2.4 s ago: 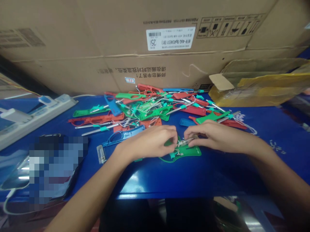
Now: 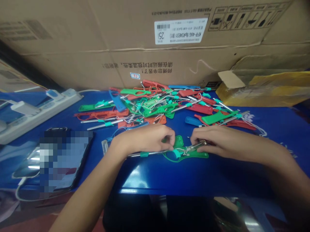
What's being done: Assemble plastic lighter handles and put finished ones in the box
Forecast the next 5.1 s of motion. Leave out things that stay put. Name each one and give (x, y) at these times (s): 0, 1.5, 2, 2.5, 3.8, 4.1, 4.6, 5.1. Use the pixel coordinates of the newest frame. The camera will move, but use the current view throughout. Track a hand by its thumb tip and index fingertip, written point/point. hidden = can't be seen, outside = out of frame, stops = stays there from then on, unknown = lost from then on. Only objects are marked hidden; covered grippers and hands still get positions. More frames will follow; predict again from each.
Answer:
clear lighter fuel tank: (198, 146) (196, 148) (196, 147) (197, 148) (195, 150) (192, 154) (190, 150) (190, 150)
left hand: (171, 149)/(169, 150) (189, 153)/(182, 151) (188, 153)/(182, 150) (188, 153)/(182, 150) (180, 154)/(177, 152) stops
right hand: (197, 150)/(197, 149) (196, 151)/(200, 152) (196, 150)/(198, 152) (197, 151)/(196, 152) (197, 153)/(195, 154) (199, 159)/(192, 154) (199, 155)/(189, 149) (199, 155)/(190, 153)

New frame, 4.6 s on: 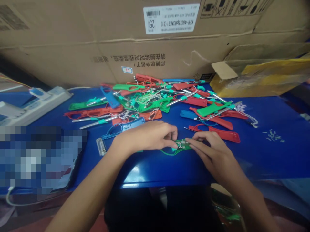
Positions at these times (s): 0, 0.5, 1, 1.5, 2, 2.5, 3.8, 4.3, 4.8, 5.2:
metal lighter nozzle tube with teal collar: (139, 151) (139, 152) (138, 152) (138, 152) (139, 151) (143, 149) (154, 146) (152, 149) (114, 157) (121, 155)
left hand: (177, 148)/(174, 144) (177, 148)/(174, 143) (177, 148)/(174, 143) (176, 147)/(176, 142) (178, 140)/(180, 143) (182, 140)/(180, 143) (153, 149)/(157, 148) (151, 151)/(152, 152) (157, 154)/(160, 147) (175, 155)/(179, 148)

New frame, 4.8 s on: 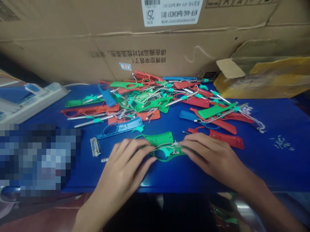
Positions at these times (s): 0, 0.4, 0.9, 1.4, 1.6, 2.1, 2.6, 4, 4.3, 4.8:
metal lighter nozzle tube with teal collar: (106, 160) (114, 158) (114, 155) (115, 155) (115, 156) (114, 156) (115, 156) (116, 152) (116, 152) (112, 153)
left hand: (153, 158)/(156, 150) (172, 160)/(177, 152) (173, 160)/(175, 149) (174, 161)/(174, 150) (175, 160)/(173, 151) (175, 160)/(173, 151) (175, 160)/(173, 151) (175, 158)/(173, 151) (174, 158)/(174, 150) (165, 162)/(166, 147)

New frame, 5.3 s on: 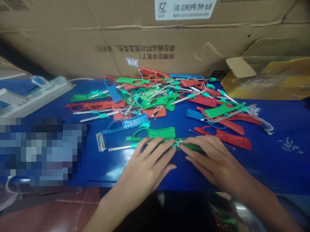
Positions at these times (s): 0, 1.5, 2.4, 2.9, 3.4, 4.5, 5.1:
green lighter handle shell with trigger: (179, 146) (172, 152) (189, 156) (186, 158) (186, 158) (189, 152) (186, 152)
green lighter handle cover half: (157, 133) (157, 133) (151, 125) (239, 163) (251, 176) (197, 163) (198, 165)
metal lighter nozzle tube with teal collar: (124, 148) (110, 160) (114, 165) (115, 157) stops
left hand: (175, 164)/(178, 150) (149, 152)/(159, 150) (157, 157)/(162, 154) (158, 157)/(165, 155) (157, 156)/(163, 157) (157, 155)/(161, 155) (159, 157)/(170, 148)
right hand: (191, 157)/(181, 148) (189, 157)/(170, 151) (172, 125)/(165, 120) (262, 178)/(255, 153) (254, 182)/(243, 169) (205, 170)/(205, 155) (206, 172)/(204, 156)

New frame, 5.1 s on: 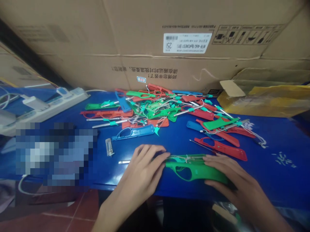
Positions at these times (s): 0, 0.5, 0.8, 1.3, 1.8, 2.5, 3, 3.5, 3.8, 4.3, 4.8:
green lighter handle shell with trigger: (186, 160) (187, 161) (188, 160) (187, 161) (186, 161) (180, 162) (182, 161) (176, 163) stops
green lighter handle cover half: (198, 171) (197, 174) (197, 174) (197, 174) (197, 176) (192, 154) (217, 194) (184, 193) (184, 198) (186, 199) (186, 203)
metal lighter nozzle tube with teal collar: (124, 162) (123, 165) (124, 165) (123, 164) (122, 164) (118, 164) (124, 163) (124, 163) (124, 164) (122, 166) (122, 167)
left hand: (162, 163)/(172, 156) (173, 162)/(176, 161) (174, 161)/(176, 159) (171, 159)/(171, 160) (169, 160)/(170, 157) (160, 164)/(159, 149) (171, 172)/(170, 156) (169, 170)/(171, 159) (170, 170)/(171, 162) (170, 169)/(170, 162) (170, 170)/(168, 163)
right hand: (205, 180)/(203, 165) (208, 181)/(203, 165) (207, 180)/(202, 165) (206, 182)/(201, 165) (207, 184)/(202, 168) (203, 160)/(201, 148) (196, 179)/(199, 185) (187, 169)/(175, 161) (186, 168)/(175, 162) (179, 169)/(175, 161) (179, 169)/(177, 163)

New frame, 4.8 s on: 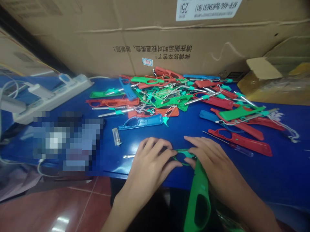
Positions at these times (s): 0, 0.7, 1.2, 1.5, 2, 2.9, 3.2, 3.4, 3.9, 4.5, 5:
green lighter handle shell with trigger: (186, 157) (196, 155) (196, 156) (194, 156) (192, 160) (193, 159) (193, 159) stops
green lighter handle cover half: (199, 197) (219, 201) (266, 185) (217, 147) (194, 156) stops
metal lighter nozzle tube with teal collar: (129, 157) (130, 153) (127, 154) (125, 153) (124, 153) (126, 153) (127, 153) (128, 152) (130, 150) stops
clear lighter fuel tank: hidden (204, 153) (210, 153) (208, 151) hidden hidden hidden hidden hidden hidden hidden
left hand: (180, 162)/(178, 154) (179, 161)/(179, 152) (154, 147)/(166, 138) (154, 147)/(161, 139) (155, 147)/(164, 143) (167, 153)/(171, 149) (168, 152)/(172, 148) (168, 153)/(173, 147) (169, 152)/(175, 146) stops
right hand: (190, 161)/(187, 155) (207, 160)/(197, 144) (225, 151)/(224, 136) (214, 158)/(213, 136) (201, 164)/(199, 149) (200, 162)/(197, 147) (202, 161)/(197, 148) stops

